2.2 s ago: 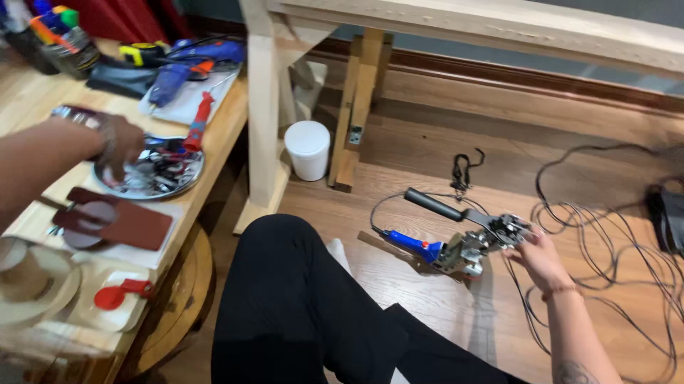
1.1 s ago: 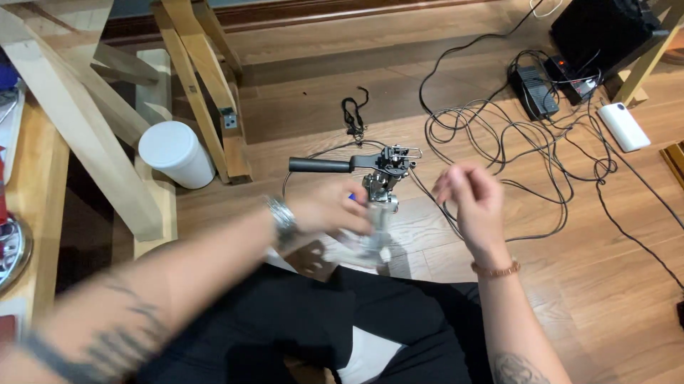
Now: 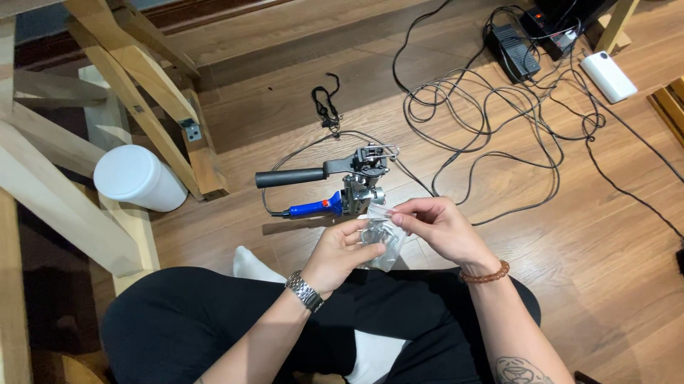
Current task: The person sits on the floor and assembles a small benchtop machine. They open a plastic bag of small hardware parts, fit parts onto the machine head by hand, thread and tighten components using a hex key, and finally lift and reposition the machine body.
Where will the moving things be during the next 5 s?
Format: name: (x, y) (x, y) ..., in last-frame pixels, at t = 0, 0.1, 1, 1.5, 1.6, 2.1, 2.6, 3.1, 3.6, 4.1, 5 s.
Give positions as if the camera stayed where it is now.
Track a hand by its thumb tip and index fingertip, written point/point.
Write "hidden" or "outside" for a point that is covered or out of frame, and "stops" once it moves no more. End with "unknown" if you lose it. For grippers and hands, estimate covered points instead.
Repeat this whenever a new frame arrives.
clear plastic bag of hardware: (383, 237) (379, 237) (372, 237) (366, 235) (365, 234) (364, 248) (355, 236) (361, 237) (359, 238) (351, 231) hidden
thin metal pin: hidden hidden hidden hidden hidden hidden (386, 219) (393, 210) (382, 222) (408, 202) (392, 156)
left hand: (389, 249)/(384, 223) (385, 251)/(379, 222) (372, 241)/(379, 226) (367, 243)/(371, 229) (367, 241)/(369, 227) (373, 254)/(369, 233) (364, 247)/(358, 219) (369, 246)/(363, 222) (371, 249)/(360, 224) (362, 243)/(353, 221) (363, 239)/(363, 232)
right hand: (393, 220)/(385, 213) (391, 221)/(387, 220) (386, 221)/(385, 213) (387, 226)/(385, 220) (389, 231)/(389, 231) (386, 247)/(384, 247) (388, 220)/(386, 212) (395, 214)/(388, 206) (384, 230)/(379, 218) (406, 208)/(403, 194) (397, 162)/(407, 153)

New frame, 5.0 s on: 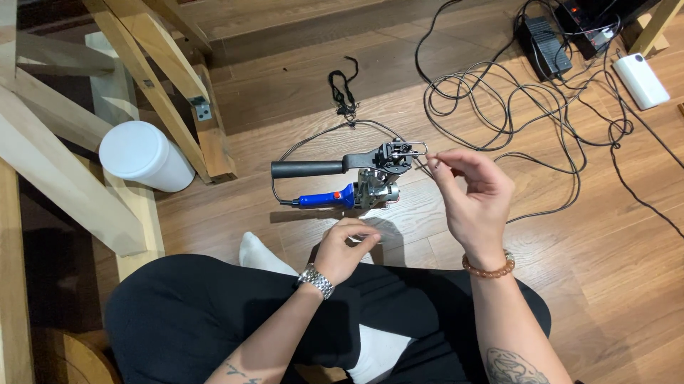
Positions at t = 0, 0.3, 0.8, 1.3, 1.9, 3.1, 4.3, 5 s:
small silver hex key: hidden (360, 239) (365, 237) (366, 237) (367, 238) (391, 211) (366, 164) (368, 163)
thin metal pin: (421, 155) (408, 154) (404, 155) (401, 152) (401, 153) (400, 195) (407, 152) (406, 152)
left hand: (378, 237)/(377, 230) (376, 238)/(377, 233) (377, 239)/(377, 233) (378, 237)/(380, 231) (382, 240)/(381, 233) (388, 217)/(397, 215) (370, 170)/(369, 151) (370, 173)/(367, 154)
right hand: (427, 162)/(438, 153) (415, 157)/(421, 153) (414, 158)/(418, 153) (411, 155)/(409, 153) (413, 156)/(405, 150) (396, 191)/(399, 181) (415, 154)/(419, 131) (413, 153)/(416, 132)

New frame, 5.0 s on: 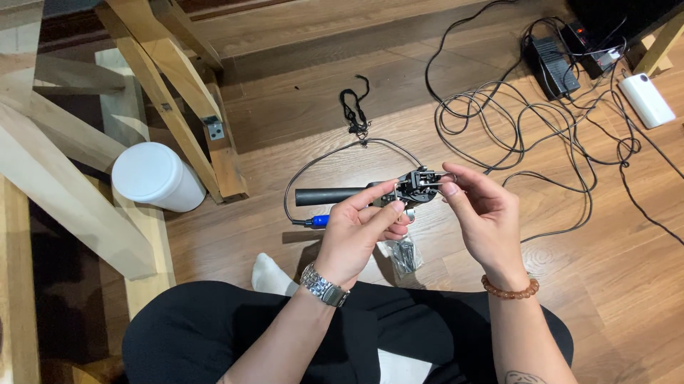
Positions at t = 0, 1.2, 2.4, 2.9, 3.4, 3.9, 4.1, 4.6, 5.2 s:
small silver hex key: (398, 195) (396, 202) (401, 195) (398, 201) (390, 201) (394, 198) (394, 195) (391, 174) (401, 160)
thin metal pin: (436, 183) (438, 185) (453, 188) stops
left hand: (402, 206)/(396, 185) (401, 184)/(401, 189) (409, 172)/(407, 183) (404, 191)/(404, 182) (398, 182)/(401, 180) (404, 182)/(407, 186) (404, 181)/(405, 185) (390, 161)/(401, 166) (399, 175)/(399, 163)

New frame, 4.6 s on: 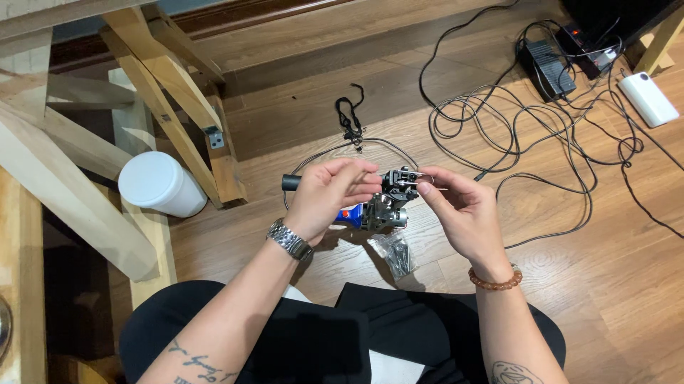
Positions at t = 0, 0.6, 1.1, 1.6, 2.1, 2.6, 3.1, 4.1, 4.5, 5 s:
small silver hex key: (366, 174) (377, 161) (376, 163) (379, 163) (383, 162) (383, 174) (372, 180) stops
left hand: (364, 161)/(376, 166) (374, 175)/(375, 164) (378, 174)/(375, 163) (378, 172)/(378, 165) (378, 174)/(379, 168) (378, 179)/(383, 171) (357, 184)/(363, 176) (362, 176)/(373, 172) (365, 179)/(366, 170) (359, 177)/(361, 186)

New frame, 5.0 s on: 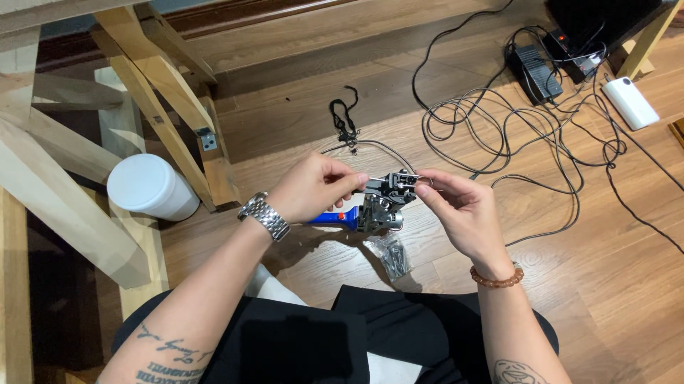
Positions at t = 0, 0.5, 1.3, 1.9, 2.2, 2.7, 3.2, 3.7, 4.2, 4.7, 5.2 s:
clear plastic bag of hardware: (390, 257) (390, 257) (390, 257) (390, 257) (390, 257) (407, 263) (424, 276) (412, 283) (410, 291) (427, 269) (428, 268)
small silver hex key: (375, 178) (371, 179) (371, 178) (361, 234) (395, 257) (436, 235) (420, 240) (427, 248) (415, 235) hidden hidden
left hand: (360, 179)/(362, 188) (358, 185)/(369, 187) (356, 185)/(367, 188) (347, 236)/(359, 235) (396, 268)/(398, 272) (383, 255)/(386, 252) (401, 250)/(407, 245) (410, 255)/(407, 223) (405, 241)/(409, 222) (414, 269)/(419, 242) (414, 259)/(415, 236)
right hand: (415, 190)/(416, 169) (417, 191)/(417, 171) (416, 189)/(418, 170) (448, 184)/(442, 173) (402, 264)/(393, 253) (432, 241)/(427, 238) (431, 245)/(424, 241) (439, 251)/(430, 249) (422, 270)/(415, 239) (445, 241)/(443, 242) (463, 240)/(454, 265)

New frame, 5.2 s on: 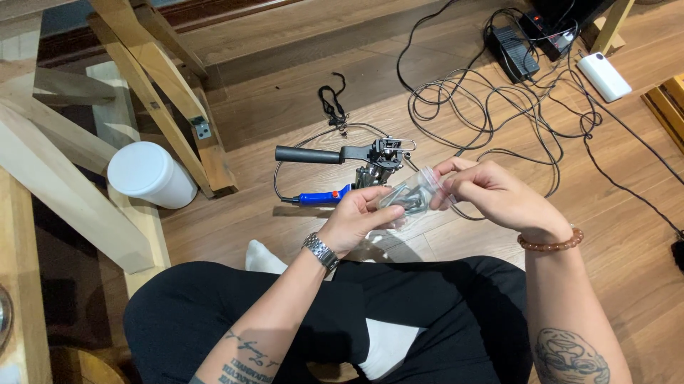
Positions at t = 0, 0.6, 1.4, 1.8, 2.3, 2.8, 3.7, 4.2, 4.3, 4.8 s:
clear plastic bag of hardware: (409, 197) (402, 200) (391, 212) (326, 204) (260, 202) (243, 188) stops
dark hex key: hidden hidden (440, 170) (406, 217) (395, 215) (417, 177) (361, 164) stops
left hand: (402, 212)/(403, 194) (402, 209)/(398, 191) (398, 222)/(396, 203) (330, 208)/(327, 202) (260, 194)/(257, 193) (243, 135)/(249, 128) (365, 154)/(371, 147) (365, 150)/(368, 147) (364, 150)/(367, 145) (367, 146)/(374, 143)
right hand: (444, 186)/(437, 210) (431, 209)/(427, 199) (444, 173)/(440, 157) (409, 210)/(393, 203) (393, 208)/(389, 200) (422, 166)/(422, 160) (363, 170)/(379, 169) (354, 171)/(374, 166) stops

